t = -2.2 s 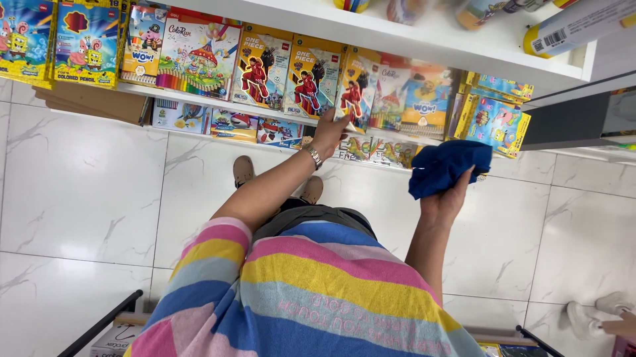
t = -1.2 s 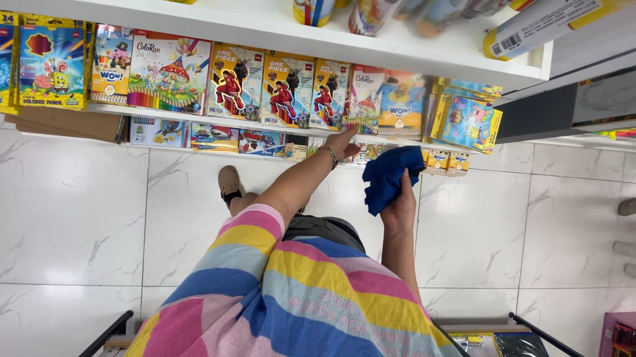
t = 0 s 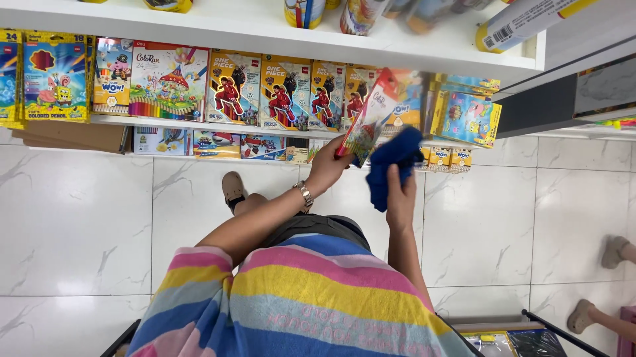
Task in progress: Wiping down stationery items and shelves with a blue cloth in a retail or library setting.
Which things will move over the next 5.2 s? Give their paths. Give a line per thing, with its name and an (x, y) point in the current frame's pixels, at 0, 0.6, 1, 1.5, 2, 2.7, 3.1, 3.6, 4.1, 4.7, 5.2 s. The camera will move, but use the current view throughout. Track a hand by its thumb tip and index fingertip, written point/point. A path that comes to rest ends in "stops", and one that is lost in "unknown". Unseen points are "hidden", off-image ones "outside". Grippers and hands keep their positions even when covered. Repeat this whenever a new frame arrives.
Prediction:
blue cloth: (394, 164) (387, 110) (453, 129) (372, 141) (439, 196) (425, 188) (399, 149) (395, 118) (373, 79) (392, 111) (366, 132)
slim ColoRun pencil box: (370, 117) (341, 161) (389, 168) (391, 139) (370, 112) (349, 109) stops
medium yellow pencil tube: (304, 12) (304, 12) (304, 12) (304, 12) (304, 12) (304, 12) outside outside (312, 109) (341, 104) (320, 88)
left hand: (353, 158)/(352, 140) (349, 179)/(344, 153) (359, 193)/(365, 176) (364, 177)/(367, 171) (364, 141)/(362, 140) (351, 126)/(343, 111) (325, 16)/outside (298, 56)/outside (325, 179)/(316, 137) (336, 172)/(329, 147) (343, 144)/(314, 106)
right hand: (392, 168)/(397, 154) (370, 129)/(398, 116) (466, 131)/(451, 114) (416, 160)/(397, 141) (467, 199)/(451, 177) (450, 188)/(433, 166) (424, 162)/(407, 141) (436, 145)/(407, 103) (311, 141)/(326, 94) (348, 143)/(349, 125) (345, 147)/(336, 123)

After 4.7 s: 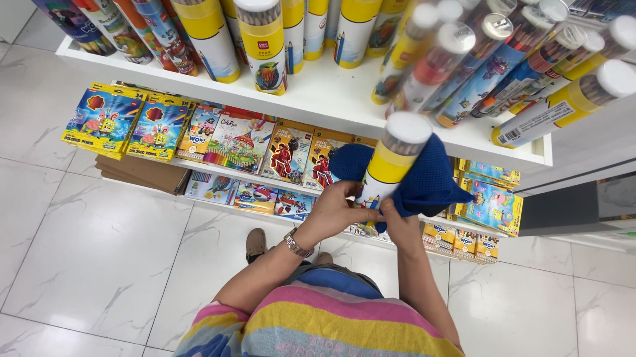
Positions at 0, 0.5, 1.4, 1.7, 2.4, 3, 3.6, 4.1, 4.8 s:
blue cloth: (425, 180) (404, 192) (384, 89) (337, 76) (391, 220) (395, 230) (415, 233) (431, 159) (413, 199)
medium yellow pencil tube: (392, 162) (380, 146) (295, 65) (243, 85) (333, 51) (345, 50) stops
thin yellow pencil tube: (402, 55) (402, 55) (402, 55) (402, 55) (402, 55) (402, 55) (393, 57) (436, 174) (413, 181)
left hand: (379, 218)/(373, 199) (389, 193)/(368, 162) (321, 107)/(294, 80) (288, 124)/(259, 100) (343, 87)/(323, 55) (363, 90)/(333, 63) (384, 92)/(373, 62) (393, 205)/(400, 174) (391, 222)/(393, 194)
right hand: (386, 202)/(387, 189) (386, 201)/(379, 183) (343, 120)/(383, 97) (309, 85)/(334, 64) (399, 225)/(401, 204) (401, 236)/(409, 216) (437, 230)/(434, 216) (429, 190)/(441, 165) (402, 208)/(406, 190)

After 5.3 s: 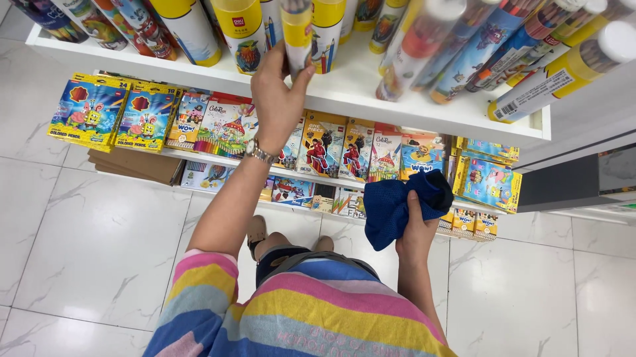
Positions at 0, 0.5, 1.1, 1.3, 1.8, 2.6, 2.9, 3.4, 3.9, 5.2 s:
blue cloth: (402, 206) (394, 209) (404, 210) (417, 210) (463, 147) (405, 207) (409, 196) (408, 202) (399, 199) (228, 149)
red and white ColoRun pencil tube: (417, 50) (417, 50) (417, 42) (432, 64) (450, 176) (449, 147) (444, 124) (378, 32) (379, 37) (379, 37)
wide yellow pencil tube with parrot picture: (241, 35) (241, 35) (241, 35) (241, 35) (241, 35) (241, 35) (241, 35) (241, 35) (241, 35) (209, 156)
left hand: (315, 67)/(293, 40) (312, 75)/(285, 49) (408, 87)/(389, 54) (410, 98)/(395, 53) (425, 221)/(418, 180) (425, 203)/(422, 153) (427, 173)/(416, 123) (381, 75)/(356, 43) (286, 62)/(234, 42) (229, 206)/(228, 169)
right hand: (414, 195)/(422, 183) (403, 199)/(407, 188) (420, 205)/(423, 191) (441, 210)/(441, 192) (447, 173)/(485, 147) (425, 198)/(420, 179) (415, 190)/(423, 172) (420, 196)/(426, 184) (408, 192)/(413, 179) (216, 171)/(232, 110)

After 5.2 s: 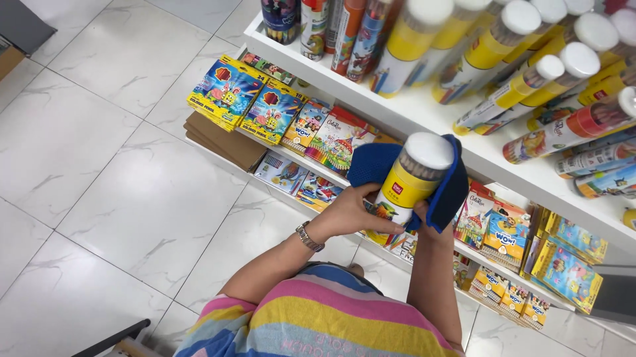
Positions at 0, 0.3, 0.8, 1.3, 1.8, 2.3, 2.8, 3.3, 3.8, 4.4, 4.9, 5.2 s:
blue cloth: (427, 183) (390, 196) (366, 214) (409, 221) (428, 208) (427, 202) (414, 196) (404, 202) (437, 175) (399, 174) (370, 199) (377, 205)
wide yellow pencil tube with parrot picture: (409, 183) (373, 158) (371, 156) (475, 75) (488, 71) (473, 62) (467, 68) stops
wide yellow and white pencil tube: (409, 47) (409, 47) (409, 47) (409, 47) (409, 47) (409, 47) (409, 47) (413, 43) (408, 84) (388, 151) (395, 153) (403, 119)
left hand: (397, 229)/(392, 193) (368, 210)/(367, 164) (368, 196)/(360, 144) (458, 119)/(452, 62) (470, 116)/(458, 68) (450, 107)/(441, 61) (433, 111)/(413, 71) (412, 81)/(385, 43) (401, 119)/(379, 72) (367, 193)/(372, 151) (382, 189)/(379, 139) (397, 164)/(385, 113)
right hand: (411, 198)/(441, 151) (384, 197)/(388, 188) (382, 201)/(382, 187) (423, 218)/(428, 209) (437, 204)/(442, 196) (436, 198)/(438, 190) (421, 193)/(422, 185) (409, 198)/(408, 194) (429, 200)/(436, 183) (380, 172)/(401, 156) (385, 196)/(380, 179) (380, 195)/(390, 185)

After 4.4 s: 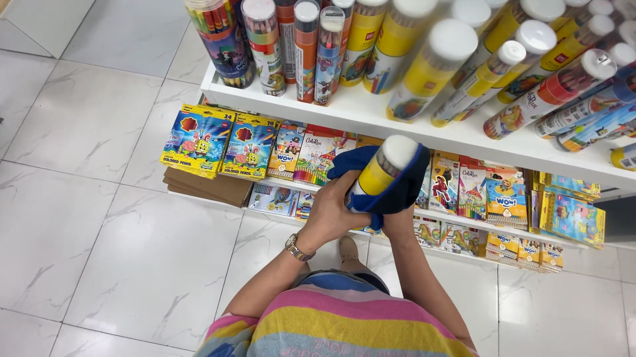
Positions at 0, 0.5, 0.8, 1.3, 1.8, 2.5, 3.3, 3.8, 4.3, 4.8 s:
blue cloth: (396, 185) (374, 216) (383, 220) (394, 224) (380, 219) (370, 220) (338, 178) (346, 206) (336, 223) (358, 222)
wide yellow and white pencil tube: (381, 173) (389, 175) (388, 140) (376, 62) (380, 64) (378, 68) stops
white, red and green pencil tube: (265, 47) (265, 47) (265, 47) (265, 47) (265, 47) (262, 43) (332, 184) (314, 188) (304, 172) (259, 56)
left hand: (373, 219)/(365, 175) (387, 212)/(369, 165) (394, 185)/(367, 138) (385, 94)/(356, 57) (379, 109)/(345, 71) (281, 72)/(251, 46) (336, 231)/(328, 196) (333, 225)/(317, 190) (327, 201)/(304, 173) (284, 79)/(251, 49)
right hand: (377, 190)/(392, 166) (388, 210)/(377, 192) (383, 211)/(389, 196) (394, 221)/(400, 212) (381, 216)/(384, 208) (371, 218)/(370, 212) (330, 200)/(349, 170) (342, 211)/(338, 196) (338, 210)/(338, 198) (362, 217)/(364, 208)

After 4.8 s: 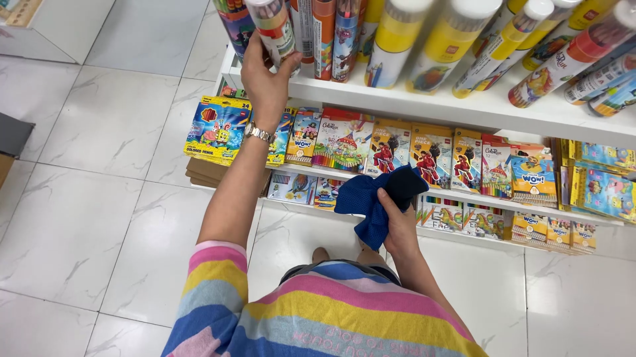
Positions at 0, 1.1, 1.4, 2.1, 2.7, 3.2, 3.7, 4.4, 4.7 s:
blue cloth: (378, 199) (362, 196) (364, 192) (309, 158) (350, 179) (342, 196) (367, 209) (363, 220) (380, 222)
clear marker tub with purple label: (237, 28) (237, 16) (221, 25) (299, 159) (313, 162) (264, 122) (238, 31) (238, 7) (243, 8)
left hand: (300, 56)/(267, 28) (264, 39)/(210, 10) (262, 45)/(220, 24) (338, 207)/(314, 171) (340, 195)/(309, 163) (310, 146)/(285, 122) (264, 39)/(233, 16) (267, 47)/(230, 20) (274, 75)/(227, 60)
right hand: (382, 193)/(383, 186) (367, 192)/(365, 186) (372, 191)/(371, 183) (306, 182)/(319, 123) (341, 187)/(339, 182) (346, 192)/(346, 180) (371, 205)/(371, 197) (367, 215)/(365, 212) (383, 216)/(381, 214)

